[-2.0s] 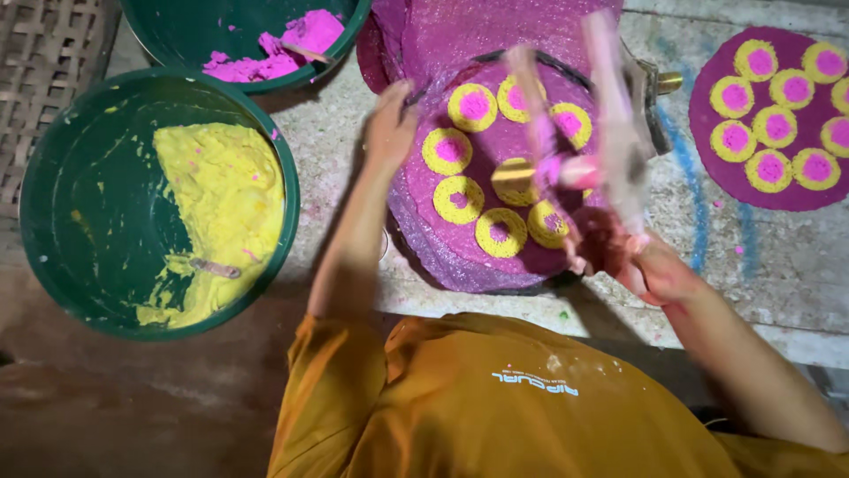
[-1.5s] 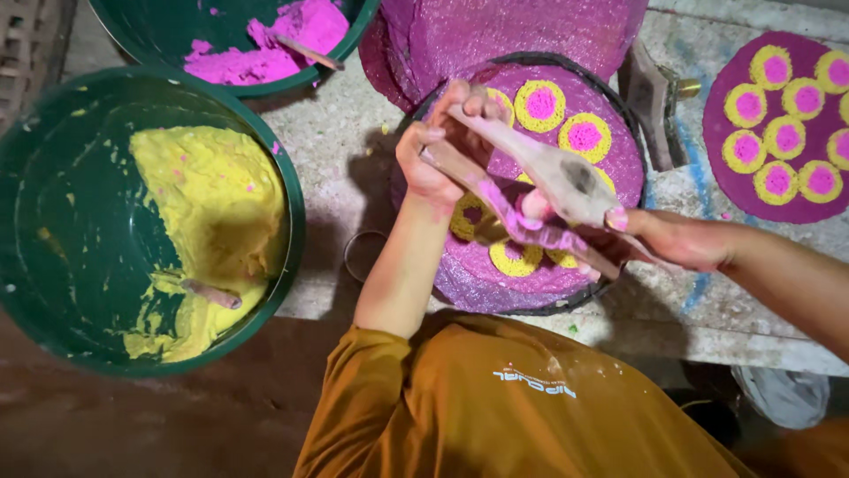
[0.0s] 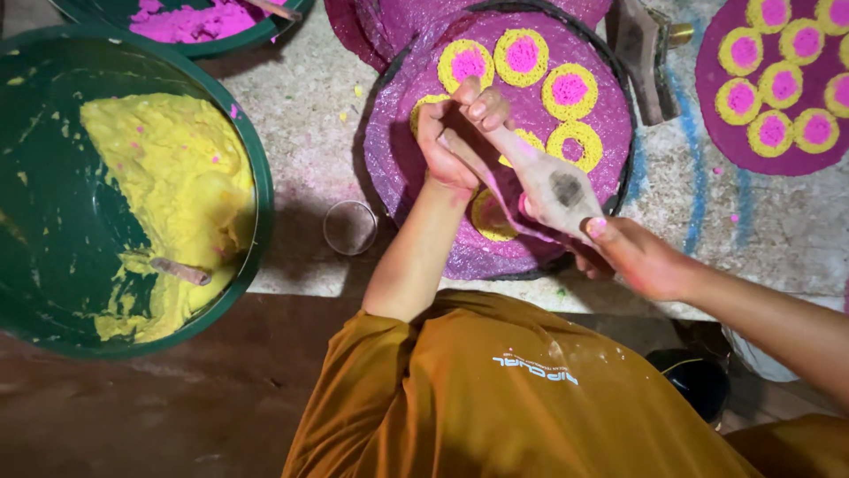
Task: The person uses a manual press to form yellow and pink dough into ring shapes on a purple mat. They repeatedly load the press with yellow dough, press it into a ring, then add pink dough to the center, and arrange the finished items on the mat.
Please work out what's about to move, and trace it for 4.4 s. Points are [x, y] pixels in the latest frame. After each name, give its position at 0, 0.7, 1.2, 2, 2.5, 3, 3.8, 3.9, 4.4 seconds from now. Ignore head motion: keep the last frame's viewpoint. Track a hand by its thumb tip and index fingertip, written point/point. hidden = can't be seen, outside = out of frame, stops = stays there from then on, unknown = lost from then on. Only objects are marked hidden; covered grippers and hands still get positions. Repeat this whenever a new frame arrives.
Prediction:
wooden dough press with brass nozzle, pink-stained: [547, 193] [580, 151] [566, 163] [613, 181] [640, 153] [614, 148] [674, 264] [660, 266] [667, 286]
round purple mat with nine dough rings: [511, 139] [511, 139] [511, 139] [511, 139] [511, 139] [511, 139] [511, 139] [511, 139] [489, 161]
left hand: [445, 106]/[463, 107] [472, 46]/[493, 52] [476, 50]/[495, 58] [530, 82]/[545, 92] [552, 34]/[567, 50] [547, 21]/[567, 45] [395, 176]/[383, 161] [400, 175]/[385, 166] [389, 168]/[378, 163]
right hand: [597, 220]/[586, 262] [619, 182]/[602, 218] [603, 188]/[585, 214] [652, 216]/[639, 251] [679, 188]/[662, 221] [651, 182]/[630, 205] [654, 301]/[689, 304] [647, 302]/[685, 303] [608, 160]/[622, 149]

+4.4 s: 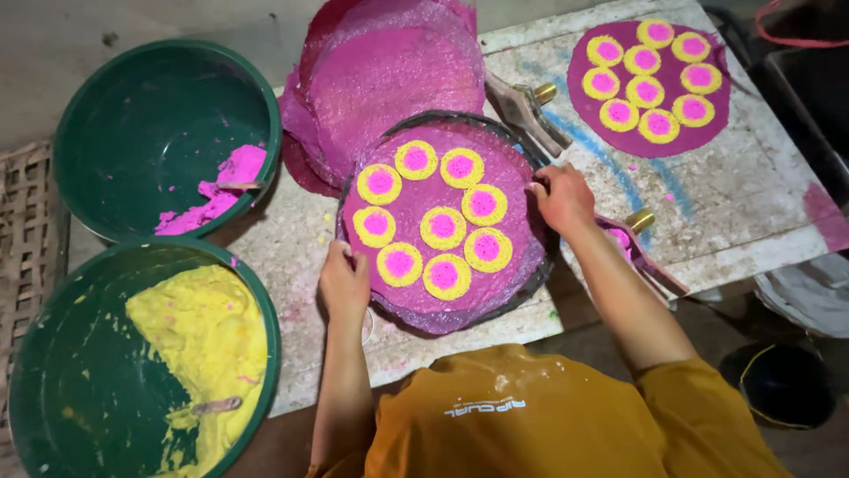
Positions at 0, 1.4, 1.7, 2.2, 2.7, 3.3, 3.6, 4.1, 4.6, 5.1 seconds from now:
wooden dough press with brass nozzle, pink-stained: [626, 244] [626, 244] [626, 244] [626, 244] [655, 229] [552, 203] [456, 251] [424, 257] [414, 244] [436, 225]
round purple mat with nine dough rings: [435, 219] [675, 194] [719, 186] [713, 164] stops
thin white ring mold: [345, 329] [345, 329] [345, 329] [364, 323] [383, 317] [440, 275] [430, 276] [408, 277] stops
left hand: [361, 251]/[351, 251] [614, 175]/[621, 159] [660, 159]/[663, 149] [490, 233]/[486, 215] [376, 334]/[361, 339] [422, 270]/[410, 277] [346, 227]/[364, 213] [325, 254]/[341, 262] [315, 237]/[331, 246] [341, 218]/[354, 229]
right hand: [531, 184]/[538, 173] outside outside [683, 241]/[693, 216] [676, 282]/[708, 244] [592, 246]/[566, 256] [502, 236]/[513, 274] [450, 248]/[487, 263] [437, 243]/[445, 240] [463, 221]/[488, 224]

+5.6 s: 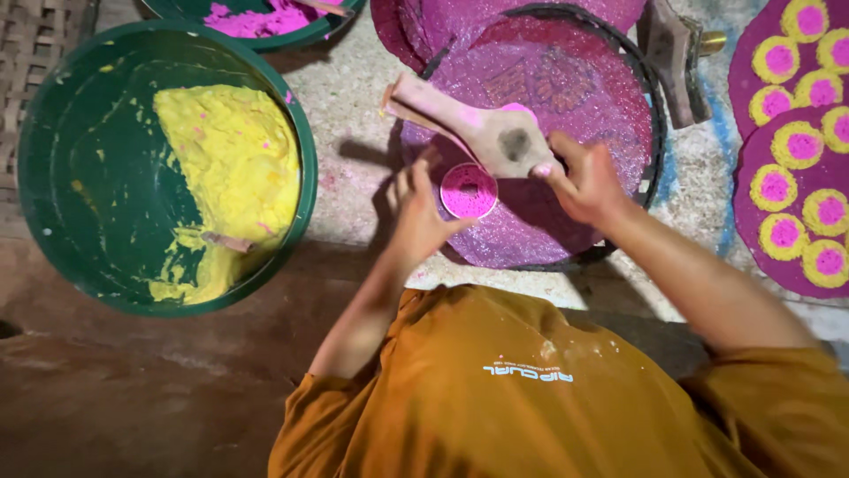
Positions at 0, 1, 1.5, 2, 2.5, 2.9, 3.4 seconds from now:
wooden dough press with brass nozzle, pink-stained: [501, 139] [727, 215] [750, 223] [546, 464] outside [160, 189] [117, 47]
thin white ring mold: [468, 191] [491, 131] [458, 102] stops
left hand: [475, 223]/[426, 155] [481, 181]/[501, 143] [450, 220]/[462, 190] [564, 468]/[582, 430] [335, 421]/[344, 384] [159, 233]/[194, 212] [139, 112]/[155, 112]
right hand: [533, 166]/[549, 159] [698, 289]/[673, 256] [705, 307]/[680, 271] outside/[632, 404] outside/[442, 444] [169, 9]/[124, 11] outside

